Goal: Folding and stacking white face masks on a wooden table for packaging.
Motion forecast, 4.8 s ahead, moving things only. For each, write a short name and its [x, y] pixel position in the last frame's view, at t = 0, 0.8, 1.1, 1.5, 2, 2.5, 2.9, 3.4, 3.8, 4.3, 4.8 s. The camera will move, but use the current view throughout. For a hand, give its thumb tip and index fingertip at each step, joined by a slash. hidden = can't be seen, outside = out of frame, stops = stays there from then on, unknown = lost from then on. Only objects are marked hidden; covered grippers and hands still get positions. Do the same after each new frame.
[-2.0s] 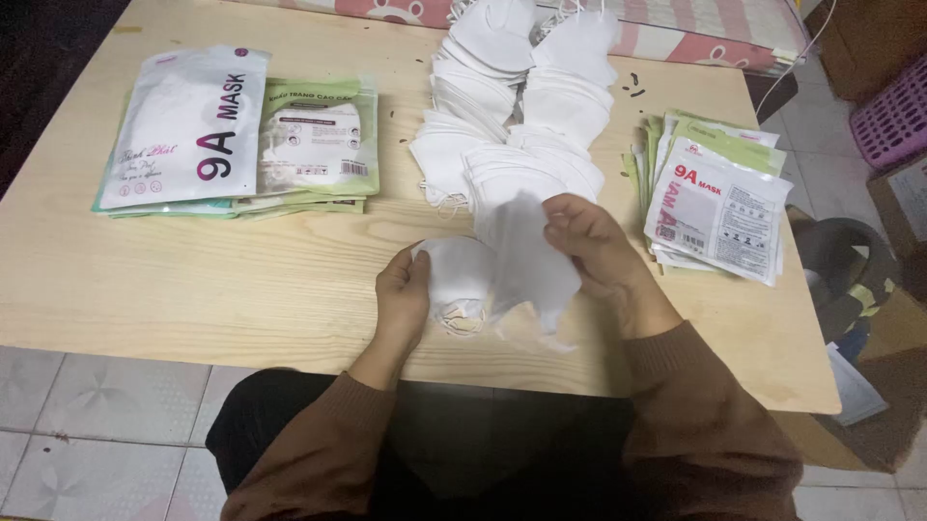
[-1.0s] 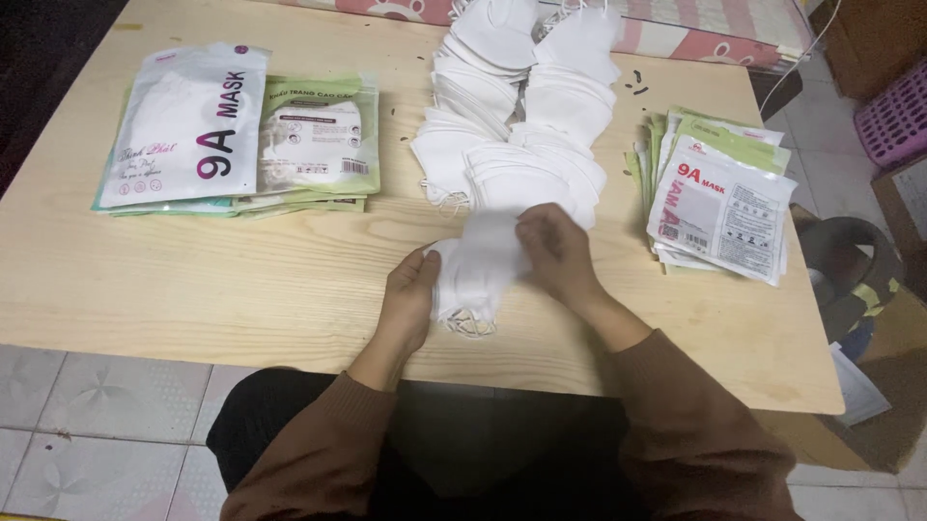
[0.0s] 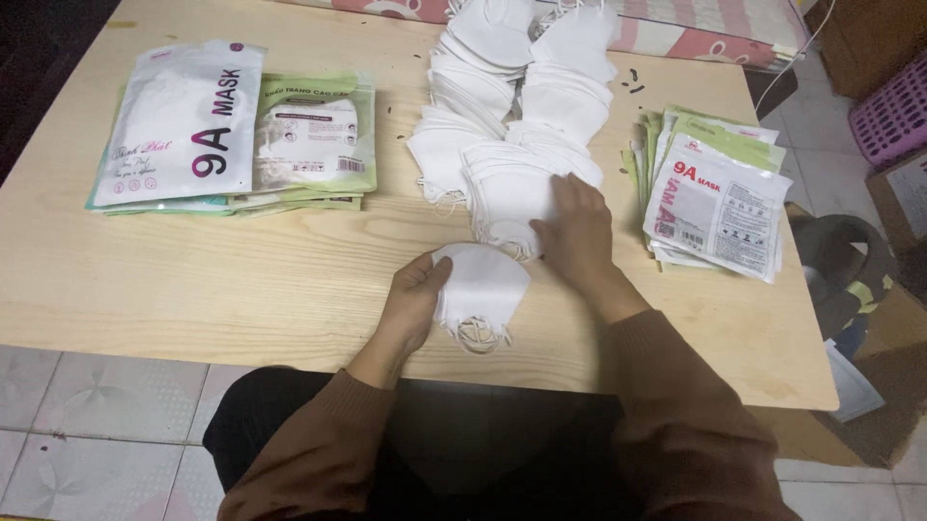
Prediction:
white folded face mask: [519, 200] [505, 240] [476, 271] hidden hidden hidden hidden hidden hidden hidden hidden
white folded face mask: hidden hidden hidden [516, 200] [516, 200] [532, 206] [540, 219] [486, 262] [503, 262] [482, 270] [479, 264]
right hand: [540, 223]/[555, 179] [527, 227]/[526, 222] [500, 259]/[501, 254] [517, 220]/[520, 215] [531, 226]/[550, 184] [553, 205]/[560, 194] [565, 211]/[566, 192] [516, 246]/[513, 232] [524, 243]/[519, 228] [506, 255]/[500, 245] [511, 244]/[511, 230]

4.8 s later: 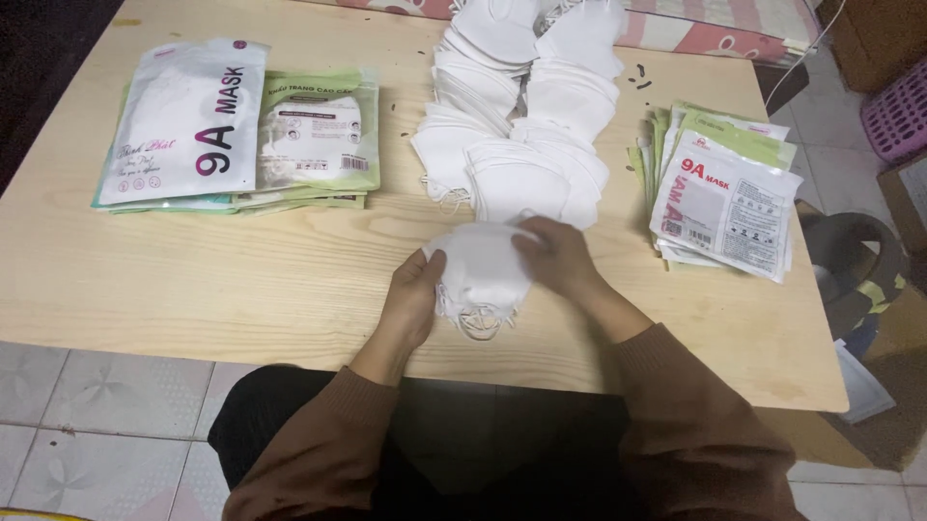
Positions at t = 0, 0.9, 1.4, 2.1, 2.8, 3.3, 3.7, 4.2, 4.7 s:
white folded face mask: hidden [517, 201] [521, 204] [486, 260] hidden hidden hidden hidden hidden
white folded face mask: hidden hidden hidden [518, 193] [516, 201] [530, 200] [495, 261] [482, 276] hidden
left hand: [441, 249]/[450, 242] [451, 261]/[446, 239] [457, 273]/[471, 258] [445, 248]/[456, 245] [448, 255]/[455, 252] [443, 253]/[450, 249] [439, 247]/[455, 248] [448, 251]/[458, 249] [448, 253]/[456, 251]
right hand: [514, 242]/[514, 228] [539, 213]/[545, 191] [547, 210]/[563, 184] [518, 237]/[520, 231] [541, 216]/[554, 191] [554, 195]/[567, 192] [516, 245]/[523, 232] [502, 253]/[508, 248] [538, 215]/[553, 175]

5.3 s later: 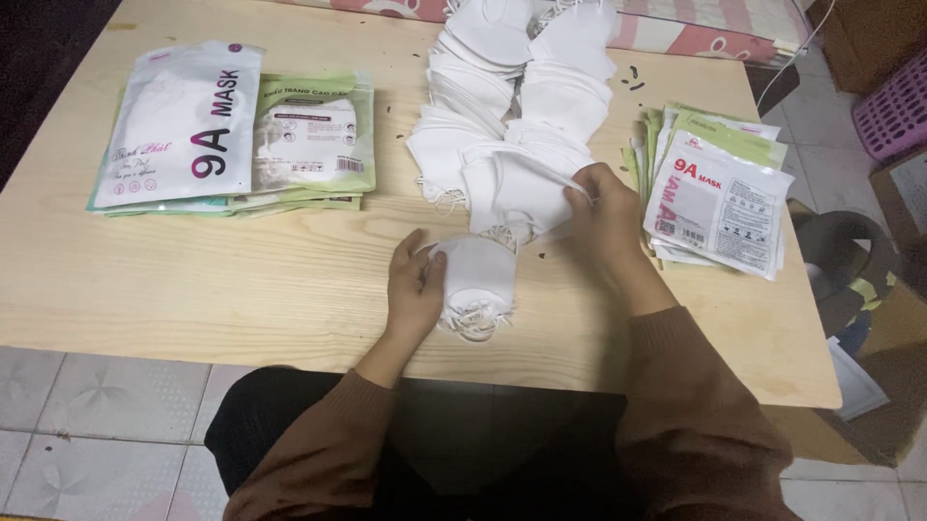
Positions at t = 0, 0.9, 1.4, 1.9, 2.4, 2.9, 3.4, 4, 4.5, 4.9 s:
white folded face mask: [533, 194] [483, 265] [484, 261] [479, 270] hidden hidden hidden hidden hidden hidden
white folded face mask: hidden hidden hidden [510, 192] [510, 192] [520, 191] [478, 264] hidden hidden hidden
white folded face mask: hidden hidden hidden hidden hidden hidden [512, 188] [512, 188] [506, 189] [530, 196]
left hand: [440, 258]/[440, 248] [430, 246]/[451, 242] [437, 249]/[450, 242] [430, 245]/[446, 236] [443, 251]/[452, 245] [442, 252]/[452, 247] [433, 246]/[449, 243] [446, 260]/[442, 242] [457, 270]/[466, 253] [456, 261]/[462, 251]
right hand: [570, 192]/[575, 185] [521, 247]/[518, 234] [526, 235]/[525, 223] [510, 251]/[508, 245] [532, 214]/[549, 183] [561, 184]/[563, 175] [516, 247]/[517, 243] [512, 229]/[527, 217] [526, 203]/[547, 161] [569, 190]/[581, 177]

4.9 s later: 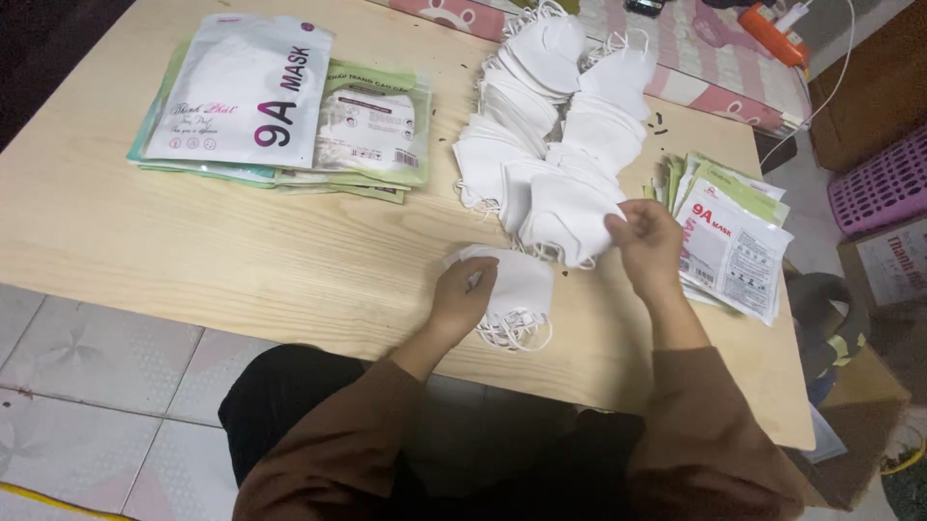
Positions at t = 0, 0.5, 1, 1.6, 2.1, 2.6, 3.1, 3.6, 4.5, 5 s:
small stack of white face masks: [510, 287] [505, 291] [514, 290] [511, 289] [512, 290] [516, 294] [517, 293] [520, 292] [528, 289] [490, 256]
white folded face mask: [569, 217] [542, 273] [526, 280] [572, 259] [585, 261] [537, 274] [523, 278] [525, 280] [532, 285] hidden
left hand: [493, 268]/[496, 259] [484, 241]/[504, 253] [488, 259]/[492, 257] [490, 259]/[491, 256] [487, 260]/[492, 257] [491, 259]/[499, 258] [493, 258]/[500, 258] [495, 256]/[502, 258] [502, 260]/[504, 253] [443, 234]/[451, 222]
right hand: [608, 217]/[621, 207] [576, 261]/[577, 255] [565, 271]/[570, 261] [605, 252]/[613, 244] [615, 253]/[618, 244] [571, 263]/[572, 256] [559, 269]/[556, 263] [554, 270]/[558, 264] [563, 271]/[562, 270] [535, 275]/[542, 246]

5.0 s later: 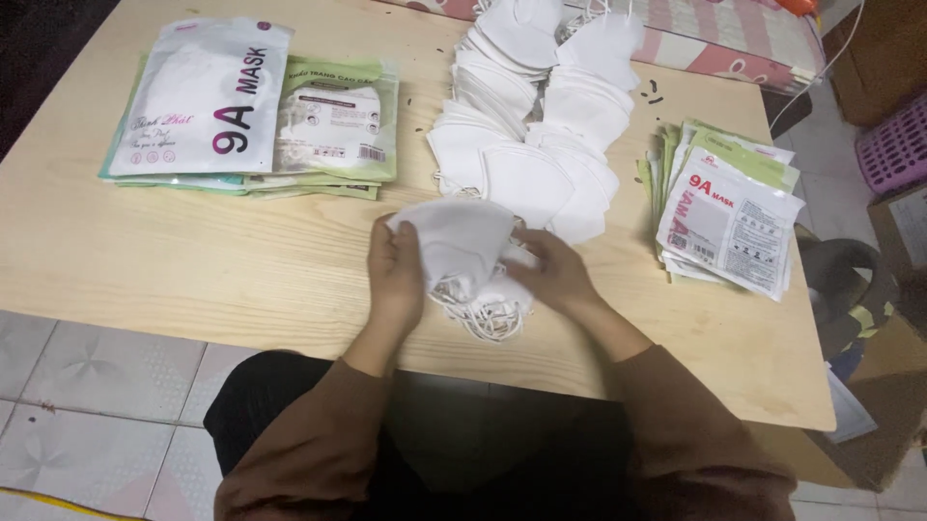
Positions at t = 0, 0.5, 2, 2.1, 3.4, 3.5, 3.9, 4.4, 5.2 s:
small stack of white face masks: [456, 249] [450, 246] [491, 289] [496, 285] [492, 279] stops
white folded face mask: hidden hidden [562, 210] [562, 210] [495, 272] [494, 276] hidden hidden hidden
white folded face mask: hidden hidden hidden hidden [557, 208] [557, 208] [557, 208] [561, 207] [494, 272]
left hand: [403, 230]/[411, 217] [408, 220]/[415, 206] [472, 260]/[474, 248] [470, 257]/[472, 245] [464, 243]/[470, 237] [473, 252]/[472, 244] [469, 254]/[471, 247] [461, 249]/[462, 245] [469, 251]/[467, 244]
right hand: [506, 265]/[515, 234] [526, 240]/[544, 205] [514, 263]/[518, 257] [545, 241]/[551, 223] [517, 257]/[522, 248] [515, 253]/[521, 248] [567, 233]/[589, 194] [595, 203]/[599, 199] [529, 242]/[531, 233]

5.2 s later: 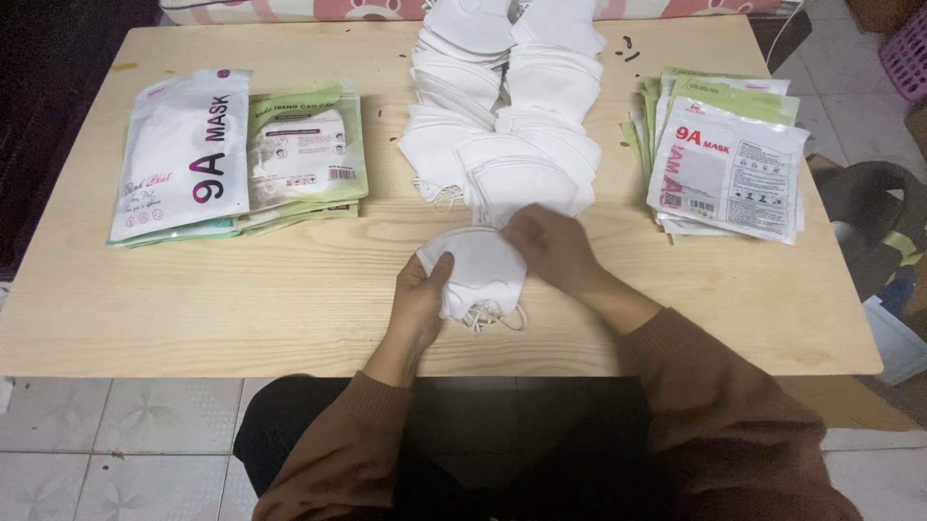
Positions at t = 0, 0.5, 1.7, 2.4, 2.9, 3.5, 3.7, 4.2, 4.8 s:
white folded face mask: [521, 187] [518, 196] [478, 263] hidden hidden hidden hidden hidden hidden
white folded face mask: hidden hidden [521, 195] [521, 195] [522, 203] [493, 252] [484, 266] [497, 232] [485, 274]
left hand: [450, 251]/[449, 244] [451, 252]/[452, 244] [424, 242]/[449, 241] [457, 255]/[458, 249] [455, 255]/[456, 250] [445, 247]/[452, 244] [436, 244]/[450, 243] [438, 245]/[450, 243] [457, 253]/[457, 247]
right hand: [506, 231]/[509, 222] [545, 215]/[558, 169] [496, 246]/[500, 242] [544, 216]/[559, 168] [550, 188]/[554, 184] [521, 229]/[518, 209] [514, 246]/[512, 230] [536, 206]/[536, 200] [520, 220]/[526, 204]

